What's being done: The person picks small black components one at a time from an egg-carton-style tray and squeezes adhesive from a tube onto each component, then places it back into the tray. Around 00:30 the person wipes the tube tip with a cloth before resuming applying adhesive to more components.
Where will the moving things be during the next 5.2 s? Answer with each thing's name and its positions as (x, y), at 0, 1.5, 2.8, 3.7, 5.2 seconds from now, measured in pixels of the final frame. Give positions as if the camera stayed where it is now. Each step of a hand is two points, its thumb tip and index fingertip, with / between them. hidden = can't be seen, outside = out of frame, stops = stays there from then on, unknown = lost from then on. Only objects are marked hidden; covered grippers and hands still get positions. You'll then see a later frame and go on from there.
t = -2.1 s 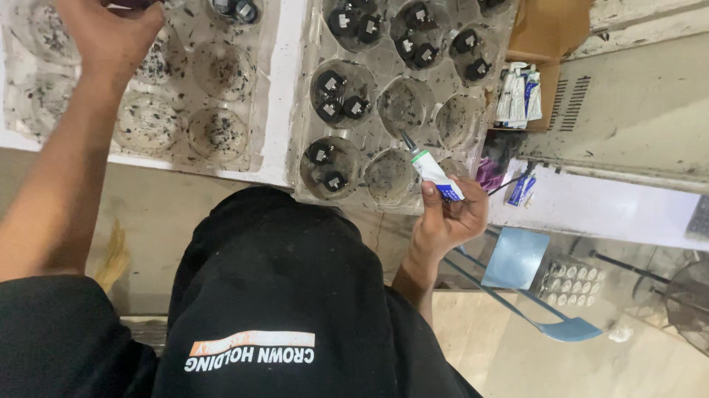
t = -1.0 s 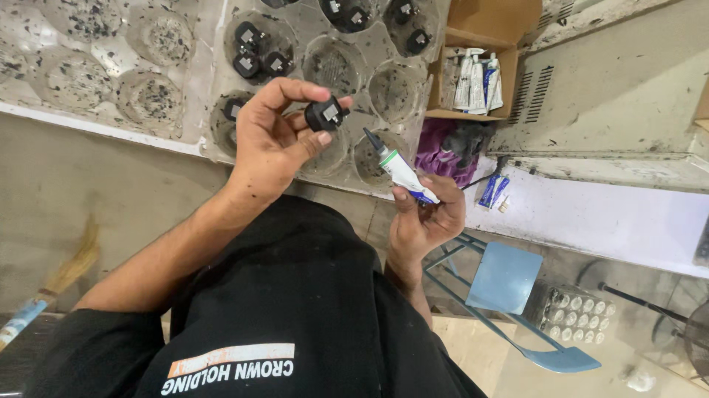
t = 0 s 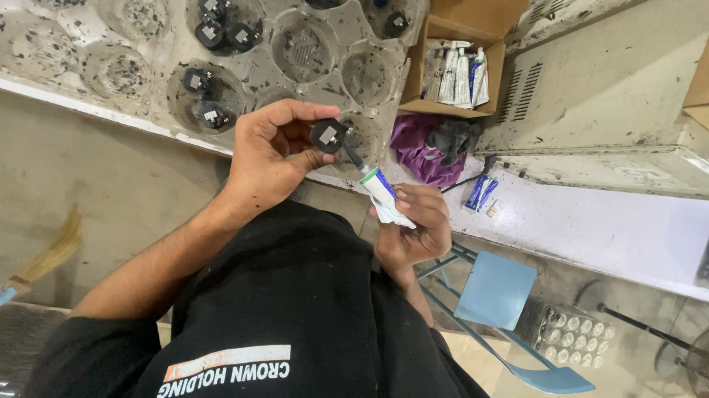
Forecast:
white and blue adhesive tube: (383, 195) (402, 182) (406, 166) (380, 149) (316, 97)
small black component: (328, 135) (348, 142) (229, 62) (215, 86) (217, 86)
left hand: (333, 151)/(336, 113) (342, 159)/(351, 127) (244, 82)/(227, 45) (229, 101)/(210, 71) outside
right hand: (379, 198)/(401, 205) (394, 185)/(420, 191) (398, 174)/(425, 178) (371, 158)/(402, 155) (308, 111)/(335, 114)

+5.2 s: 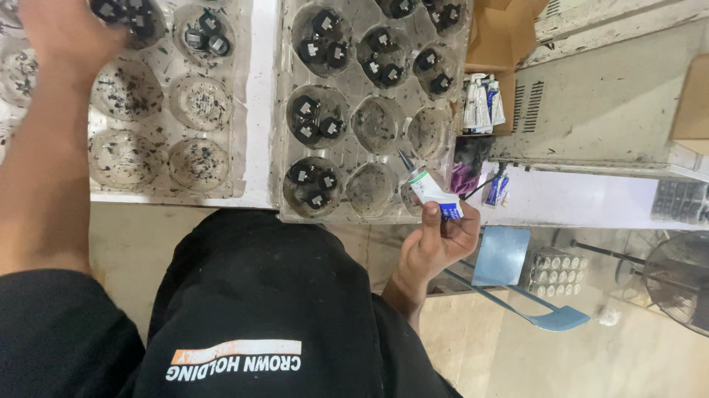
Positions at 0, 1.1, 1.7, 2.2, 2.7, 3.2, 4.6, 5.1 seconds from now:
white and blue adhesive tube: (432, 192) (381, 207) (375, 204) (373, 203) (383, 199) (382, 195) (527, 188) (499, 197)
small black component: (109, 9) (327, 144) (331, 147) (327, 143) (341, 157) (338, 156) (427, 82) (427, 82)
left hand: (124, 31)/(108, 5) (315, 159)/(332, 119) (326, 169)/(339, 129) (329, 165)/(336, 125) (333, 170)/(344, 147) (329, 164)/(345, 148) (389, 74)/(371, 61) unknown
right hand: (432, 207)/(448, 203) (379, 211)/(399, 217) (380, 208)/(394, 213) (377, 207)/(392, 213) (379, 202)/(403, 209) (377, 198)/(402, 203) (526, 194)/(542, 197) (499, 205)/(516, 206)

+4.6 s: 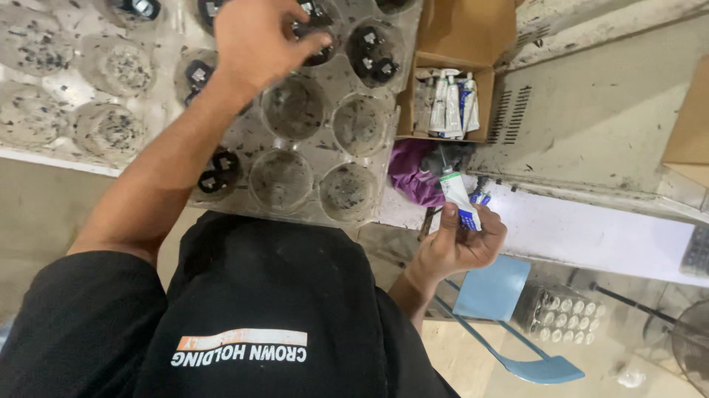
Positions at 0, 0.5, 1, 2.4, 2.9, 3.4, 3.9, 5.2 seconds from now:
white and blue adhesive tube: (458, 198) (416, 204) (384, 186) (208, 194) (217, 179) (214, 135) (214, 132) (363, 178)
small black component: hidden hidden hidden (125, 117) (140, 111) (181, 90) (174, 87) (282, 86)
right hand: (454, 205)/(476, 212) (413, 213)/(436, 217) (385, 210)/(392, 203) (222, 203)/(216, 210) (223, 187)/(228, 194) (218, 144)/(232, 147) (217, 139)/(231, 143) (357, 185)/(379, 191)

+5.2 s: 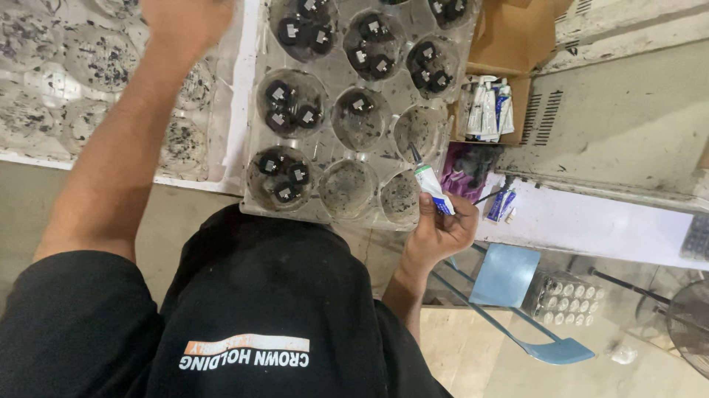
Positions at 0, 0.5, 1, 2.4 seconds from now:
white and blue adhesive tube: (432, 188) (381, 184) (376, 169) (340, 127)
right hand: (427, 194)/(447, 200) (385, 194)/(400, 192) (375, 185)/(392, 175) (345, 137)/(355, 138)

